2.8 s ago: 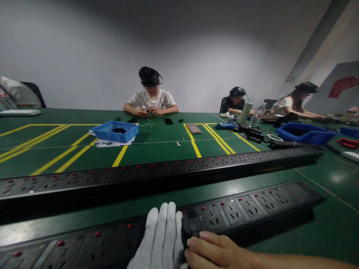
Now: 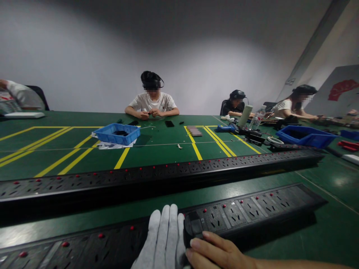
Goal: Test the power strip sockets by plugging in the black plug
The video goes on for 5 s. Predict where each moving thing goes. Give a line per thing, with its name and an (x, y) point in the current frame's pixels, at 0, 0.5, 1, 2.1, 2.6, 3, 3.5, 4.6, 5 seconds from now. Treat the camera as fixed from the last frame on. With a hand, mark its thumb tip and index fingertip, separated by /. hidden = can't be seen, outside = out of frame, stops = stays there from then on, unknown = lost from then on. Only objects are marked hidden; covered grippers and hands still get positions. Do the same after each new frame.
black plug with cord: hidden hidden hidden (165, 230) (150, 256) (159, 255) (154, 256) (154, 249) (164, 247)
left hand: (175, 244)/(182, 218) (179, 246)/(181, 217) (181, 246)/(181, 217) (147, 250)/(138, 212) (149, 253)/(136, 215) (152, 255)/(137, 214) (152, 258)/(136, 215) (153, 267)/(134, 218) (157, 266)/(138, 214)

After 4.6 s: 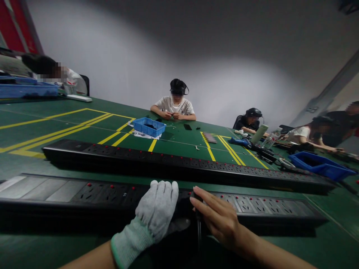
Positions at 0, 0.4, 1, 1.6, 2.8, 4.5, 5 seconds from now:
black plug with cord: (192, 205) (198, 206) (197, 200) (197, 200) (231, 213) hidden hidden
left hand: (188, 219)/(176, 185) (189, 219)/(177, 184) (187, 217)/(180, 184) (214, 213)/(216, 199) (219, 216)/(222, 203) (218, 214)/(221, 202) (217, 214)/(220, 202)
right hand: (206, 208)/(192, 199) (206, 213)/(194, 197) (210, 226)/(209, 190) (247, 226)/(240, 193) (237, 236)/(230, 225) unknown

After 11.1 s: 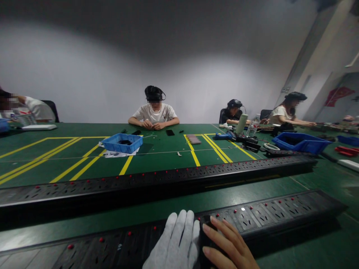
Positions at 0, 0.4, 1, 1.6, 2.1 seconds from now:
black plug with cord: (209, 231) (205, 230) (203, 229) (184, 222) (185, 229)
left hand: (193, 241)/(196, 221) (168, 246)/(177, 225) (168, 259)/(171, 227) (162, 264)/(170, 235) (162, 266)/(171, 236)
right hand: (218, 258)/(206, 251) (216, 265)/(204, 242) (216, 235)/(205, 217) (189, 226)/(183, 209) (191, 236)/(184, 220)

